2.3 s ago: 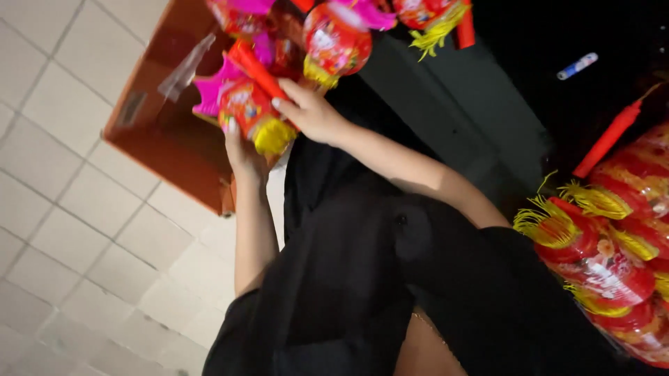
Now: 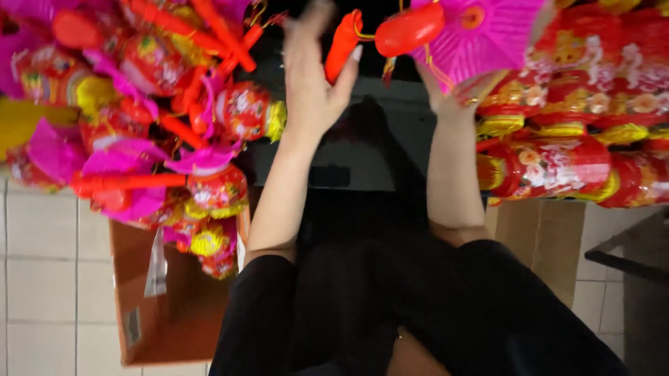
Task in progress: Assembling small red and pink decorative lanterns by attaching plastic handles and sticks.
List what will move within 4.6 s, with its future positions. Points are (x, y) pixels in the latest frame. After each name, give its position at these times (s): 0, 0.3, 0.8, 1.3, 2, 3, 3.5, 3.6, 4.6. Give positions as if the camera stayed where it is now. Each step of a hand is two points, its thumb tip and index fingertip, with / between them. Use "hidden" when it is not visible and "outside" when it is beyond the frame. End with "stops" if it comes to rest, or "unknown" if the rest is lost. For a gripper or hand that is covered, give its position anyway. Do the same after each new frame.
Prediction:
small red lantern with pink roof and yellow tassel: hidden (411, 67) (380, 76) (407, 51) (388, 72) (388, 53) (401, 64) (389, 69) (401, 80)
red plastic lantern handle: (343, 46) (371, 6) (402, 69) (394, 87) (425, 110) (463, 0) (467, 2) (458, 1) (456, 6)
left hand: (355, 49)/(321, 23) (382, 39)/(380, 43) (406, 93)/(399, 60) (408, 98)/(389, 74) (381, 101)/(346, 46) (392, 96)/(408, 105) (360, 83)/(401, 88) (364, 85)/(399, 98) (348, 83)/(362, 78)

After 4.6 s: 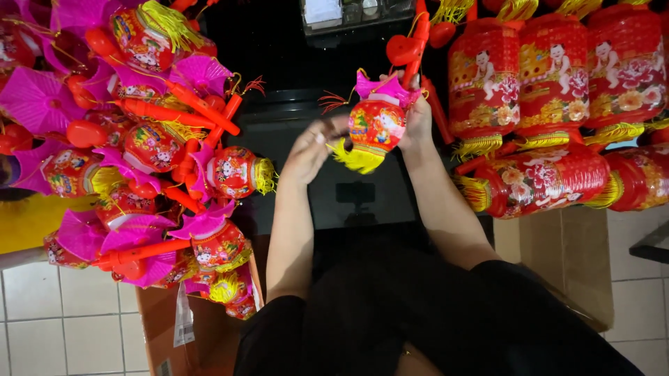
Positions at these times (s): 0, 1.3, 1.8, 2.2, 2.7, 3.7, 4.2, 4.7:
small red lantern with pink roof and yellow tassel: (377, 122) (363, 119) (350, 128) (351, 122) (348, 115) (341, 119) (321, 114) (351, 123)
red plastic lantern handle: (415, 50) (417, 53) (403, 55) (412, 57) (418, 59) (413, 72) (372, 98) (384, 83)
left hand: (323, 139)/(337, 131) (271, 143)/(317, 116) (358, 161)/(336, 99) (359, 163)/(341, 107) (352, 148)/(342, 120) (340, 143)/(326, 110) (356, 130)/(302, 116) (325, 131)/(327, 107)
right hand: (415, 80)/(397, 77) (409, 79)/(394, 73) (394, 87)/(381, 75) (404, 85)/(390, 72) (416, 82)/(394, 70) (409, 92)/(378, 82) (353, 132)/(354, 98) (377, 125)/(358, 101)

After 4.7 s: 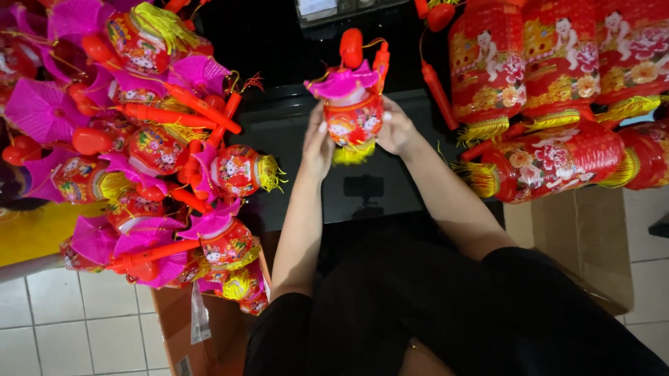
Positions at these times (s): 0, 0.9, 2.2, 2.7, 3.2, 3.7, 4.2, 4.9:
small red lantern with pink roof and yellow tassel: (351, 115) (345, 118) (358, 168) (314, 130) (277, 114) stops
red plastic lantern handle: (382, 71) (371, 74) (409, 185) (378, 101) (387, 119) (373, 120) (372, 116) (366, 117)
left hand: (325, 124)/(326, 99) (328, 130)/(321, 101) (352, 178)/(340, 153) (326, 149)/(284, 136) (355, 99)/(365, 85) (353, 108)/(360, 98) (347, 104)/(353, 95) (348, 105)/(353, 97)
right hand: (378, 115)/(357, 91) (367, 111)/(356, 83) (382, 169)/(379, 152) (396, 117)/(391, 103) (391, 132)/(395, 115) (389, 128)/(395, 135) (389, 129)/(393, 124) (402, 124)/(390, 114)

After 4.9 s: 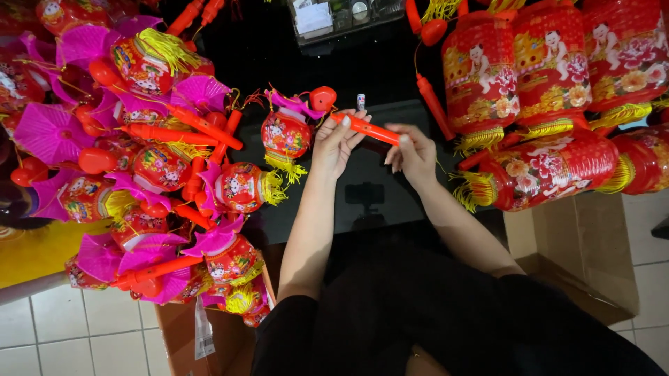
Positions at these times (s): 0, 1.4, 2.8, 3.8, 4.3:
red plastic lantern handle: (366, 128) (330, 131) (345, 131) stops
left hand: (348, 118)/(353, 110) (324, 113)/(319, 117) (345, 114)/(334, 118) (307, 106)/(316, 110) (320, 109)/(323, 101)
right hand: (402, 136)/(389, 125) (377, 124)/(382, 105) (350, 118)/(347, 95) (356, 138)/(351, 124) (360, 138)/(355, 128)

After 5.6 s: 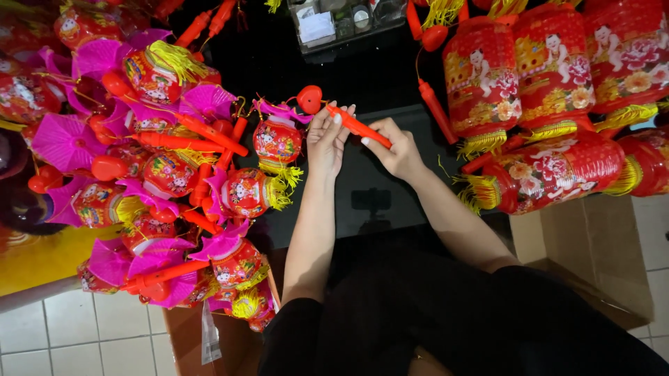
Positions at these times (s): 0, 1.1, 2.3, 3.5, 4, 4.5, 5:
small red lantern with pink roof and yellow tassel: (278, 140) (278, 140) (278, 140) (320, 123) (348, 164) (357, 165) (347, 162)
red plastic lantern handle: (359, 126) (359, 129) (363, 139) (387, 127) (390, 157) (398, 161) (402, 153)
left hand: (339, 117)/(334, 103) (346, 121)/(340, 104) (352, 126)/(347, 109) (339, 132)/(304, 112) (321, 156)/(353, 156) (332, 161)/(362, 162) (316, 160)/(363, 160)
right hand: (366, 141)/(368, 132) (359, 145)/(366, 130) (368, 138)/(357, 135) (384, 119)/(376, 117) (396, 139)/(374, 147) (403, 142)/(380, 149) (409, 142)/(388, 145)

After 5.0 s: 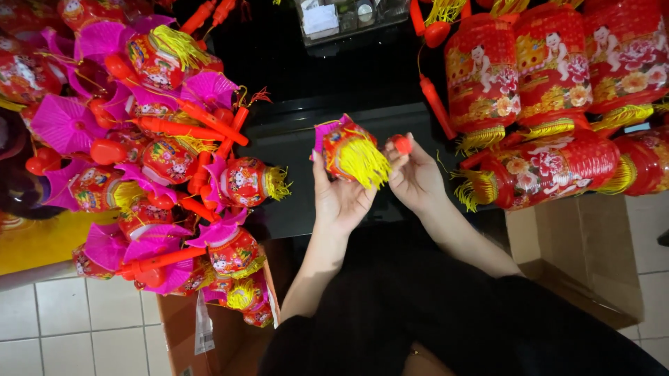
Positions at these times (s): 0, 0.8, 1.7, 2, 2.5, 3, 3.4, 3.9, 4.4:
small red lantern with pink roof and yellow tassel: (347, 151) (359, 158) (371, 176) (368, 177) (367, 179) (367, 149) stops
red plastic lantern handle: (401, 145) (404, 158) (403, 165) (402, 168) (400, 169) (399, 150) stops
left hand: (317, 147)/(363, 150) (330, 164)/(362, 157) (369, 195)/(350, 155) (366, 194)/(363, 170) (359, 202)/(363, 185) (346, 161)/(358, 144) (353, 164)/(357, 146) (362, 163)/(363, 144) (348, 158)/(350, 142)
right hand: (408, 135)/(388, 138) (410, 140)/(384, 146) (399, 173)/(398, 157) (400, 177)/(397, 161) (407, 183)/(396, 185) (397, 139)/(391, 131) (397, 137)/(378, 132) (391, 153)/(387, 135) (387, 158)/(385, 141)

